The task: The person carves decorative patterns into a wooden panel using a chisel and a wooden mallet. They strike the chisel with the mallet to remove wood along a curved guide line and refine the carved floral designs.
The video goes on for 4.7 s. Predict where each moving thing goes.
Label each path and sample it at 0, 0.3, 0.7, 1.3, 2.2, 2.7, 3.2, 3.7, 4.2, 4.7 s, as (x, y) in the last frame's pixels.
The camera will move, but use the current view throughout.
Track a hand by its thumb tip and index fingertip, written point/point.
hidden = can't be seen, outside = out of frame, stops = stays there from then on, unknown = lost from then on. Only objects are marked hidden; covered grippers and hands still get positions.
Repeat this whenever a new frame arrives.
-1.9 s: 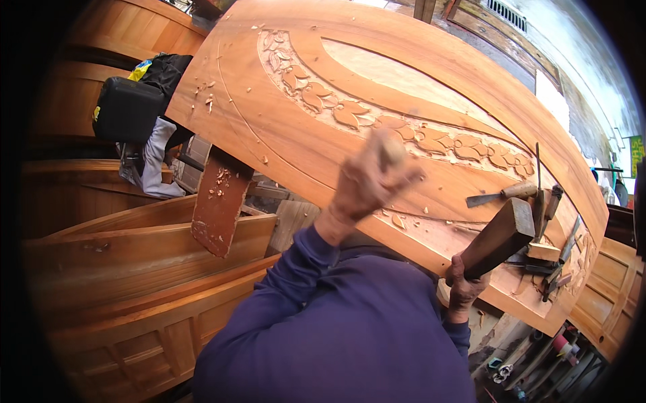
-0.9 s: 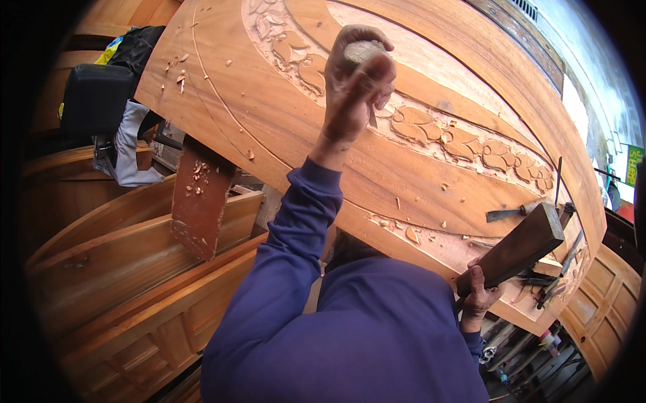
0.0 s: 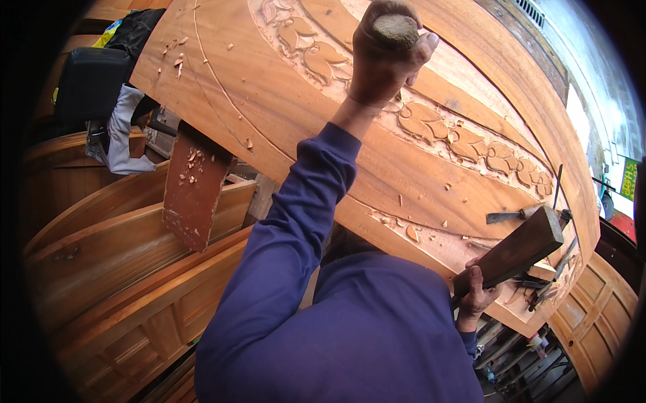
wooden-handled carving chisel: (394, 52) (395, 52) (393, 52) (374, 50) (411, 64) (412, 62) (420, 68) (419, 58) (434, 85) (373, 36)
dark wooden block mallet: (513, 252) (527, 231) (440, 15) (548, 43) (466, 51) hidden (470, 62) (603, 91) (501, 63) (531, 176)
left hand: (435, 40)/(413, 21) (429, 40)/(415, 24) (427, 47)/(425, 42) (402, 14)/(387, 39) (460, 62)/(453, 58) (460, 60)/(436, 70) (465, 69)/(448, 75) (467, 57)/(431, 63) (472, 112)/(440, 101) (410, 19)/(389, 39)
right hand: (474, 267)/(482, 260) (486, 255)/(512, 240) (507, 82)/(482, 24) (529, 121)/(564, 63) (516, 118)/(512, 54) (586, 119)/(617, 99) (511, 129)/(512, 68) (560, 137)/(602, 109) (531, 136)/(544, 77) (481, 219)/(529, 188)

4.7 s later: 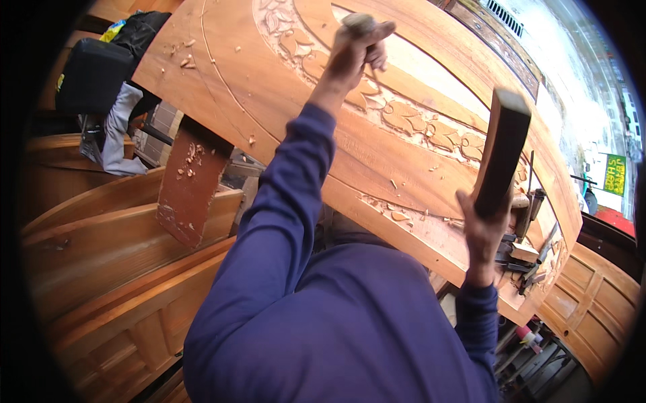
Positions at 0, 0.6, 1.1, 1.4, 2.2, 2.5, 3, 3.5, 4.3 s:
wooden-handled carving chisel: (363, 43) (352, 168) (377, 91) (424, 71) (436, 86) (434, 82) (423, 88) (424, 95) (416, 87)
dark wooden block mallet: (502, 156) (463, 225) (459, 250) (412, 252) (408, 267) (409, 265) (495, 303) (452, 133) (527, 250)
left hand: (393, 29)/(376, 46) (359, 177)/(400, 161) (394, 98)/(397, 95) (431, 89)/(438, 80) (455, 112)/(442, 113) (454, 108)/(441, 109) (445, 112)/(435, 109) (425, 121)/(437, 125) (431, 114)/(417, 102)
right hand: (460, 198)/(501, 167) (420, 247)/(451, 235) (413, 248)/(430, 252) (366, 247)/(381, 253) (353, 256)/(371, 261) (354, 252)/(373, 258) (484, 259)/(512, 268) (421, 188)/(470, 159) (494, 192)/(549, 208)

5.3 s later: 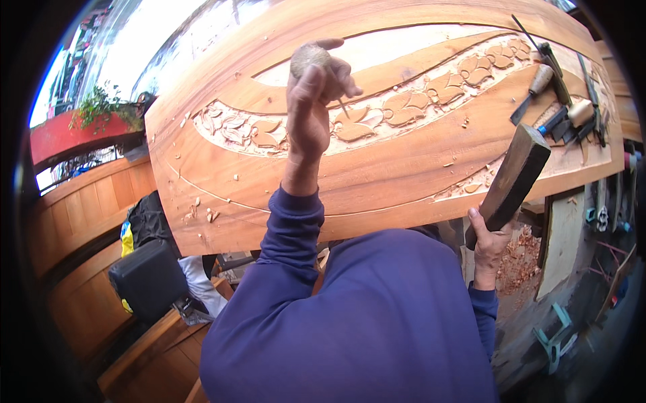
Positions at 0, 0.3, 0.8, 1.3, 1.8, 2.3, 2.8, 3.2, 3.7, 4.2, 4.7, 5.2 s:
wooden-handled carving chisel: (325, 81) (341, 91) (344, 78) (349, 79) (354, 80) (351, 83) (361, 86) (384, 76) (373, 78) (369, 78) (363, 81) (402, 67)
dark wooden block mallet: (513, 183) (501, 172) (497, 167) (497, 166) (494, 165) (494, 166) (503, 36) (433, 57) (512, 46) (536, 35) (540, 18) (446, 16)
left hand: (321, 68)/(342, 51) (349, 53)/(338, 48) (308, 37)/(338, 47) (320, 39)/(350, 49) (347, 39)/(348, 42) (358, 42)/(355, 57) (390, 70)/(381, 72) (416, 58)/(407, 65) (406, 50)/(393, 71) (402, 51)/(393, 69) (392, 57)/(379, 74) (440, 66)/(428, 66)
right hand: (473, 212)/(497, 194) (474, 214)/(492, 191) (478, 216)/(494, 182) (479, 216)/(497, 174) (477, 215)/(496, 175) (478, 215)/(496, 176) (473, 80)/(478, 21) (480, 108)/(468, 53) (504, 114)/(526, 64) (516, 109)/(529, 71) (511, 24)/outside (467, 70)/(455, 9)

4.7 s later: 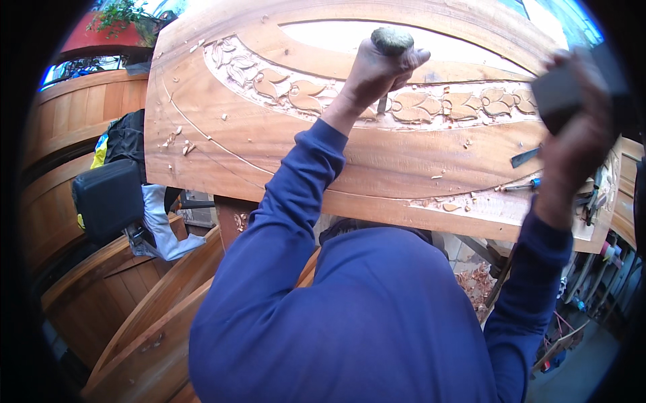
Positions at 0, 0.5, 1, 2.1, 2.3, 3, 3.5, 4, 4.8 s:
wooden-handled carving chisel: (389, 66) (430, 70) (382, 65) (379, 162) (390, 175) (391, 185) (405, 212) (402, 203) (501, 285)
dark wooden block mallet: (583, 89) (492, 42) (588, 81) (497, 174) (494, 173) (467, 165) (485, 195) stops
left hand: (427, 56)/(406, 66) (467, 84)/(455, 80) (421, 60)/(401, 67) (383, 170)/(381, 120) (392, 189)/(392, 130) (405, 190)/(387, 149) (414, 217)/(402, 181) (412, 208)/(392, 177) (513, 287)/(513, 272)
right hand: (555, 79)/(564, 50) (492, 99)/(508, 42) (556, 81)/(578, 53) (462, 212)/(482, 190) (464, 209)/(479, 186) (464, 213)/(486, 171) (504, 233)/(528, 219) (508, 257)/(529, 246) (502, 292)/(504, 275)

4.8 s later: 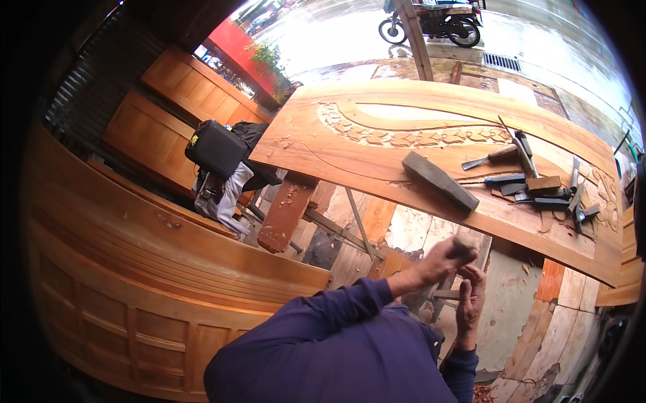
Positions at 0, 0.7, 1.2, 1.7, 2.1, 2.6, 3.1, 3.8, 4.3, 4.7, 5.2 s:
wooden-handled carving chisel: (459, 254) (522, 220) (531, 229) (527, 227) (523, 225) (514, 209) (482, 199) (365, 159) (396, 161) (422, 148) (424, 151)
dark wooden block mallet: (439, 181) (439, 181) (439, 181) (439, 181) (439, 181) (439, 181) (439, 181) (432, 180) (447, 191) (486, 190) (481, 183)
left hand: (471, 251)/(473, 246) (362, 129)/(360, 116) (335, 114)/(335, 105) (328, 135)/(321, 127) (336, 180)/(330, 170) (299, 94)/(338, 58) (445, 180)/(447, 152) (378, 162)/(364, 146) (412, 168)/(413, 146) (439, 152)/(438, 143) (442, 156)/(438, 143)
right hand: (469, 279)/(472, 267) (521, 222)/(521, 221) (527, 229)/(532, 231) unknown

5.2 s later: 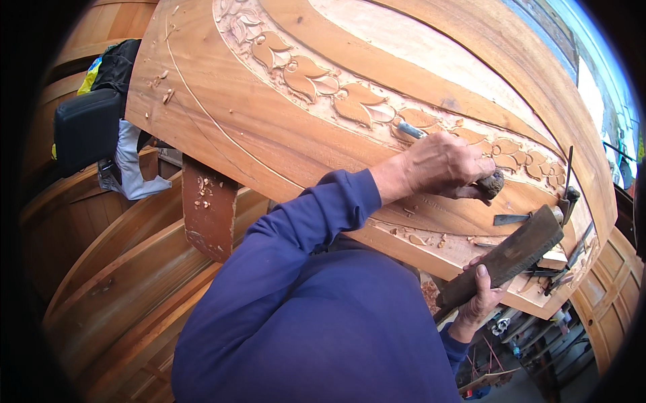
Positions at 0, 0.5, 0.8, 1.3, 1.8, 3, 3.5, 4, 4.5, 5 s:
wooden-handled carving chisel: (451, 159) (451, 155) (453, 154) (457, 154) (453, 153) (455, 156) (451, 157) (360, 211) (302, 120) (335, 100)
dark wooden block mallet: (502, 259) (502, 255) (501, 212) (503, 223) (526, 255) (501, 261) (503, 211) (505, 246) (520, 207) (535, 187)
left hand: (479, 197)/(484, 170) (479, 192)/(484, 169) (484, 190)/(486, 165) (481, 186)/(480, 165) (477, 186)/(487, 164) (485, 204)/(482, 168) (476, 175)/(471, 163) (400, 226)/(378, 201) (309, 116)/(279, 98) (338, 92)/(315, 81)
right hand: (482, 267)/(496, 253) (484, 261)/(506, 245) (472, 237)/(513, 224) (465, 226)/(514, 215) (481, 236)/(530, 244) (468, 258)/(512, 263) (473, 235)/(518, 234) (461, 250)/(506, 253) (476, 233)/(522, 216) (482, 224)/(535, 197)

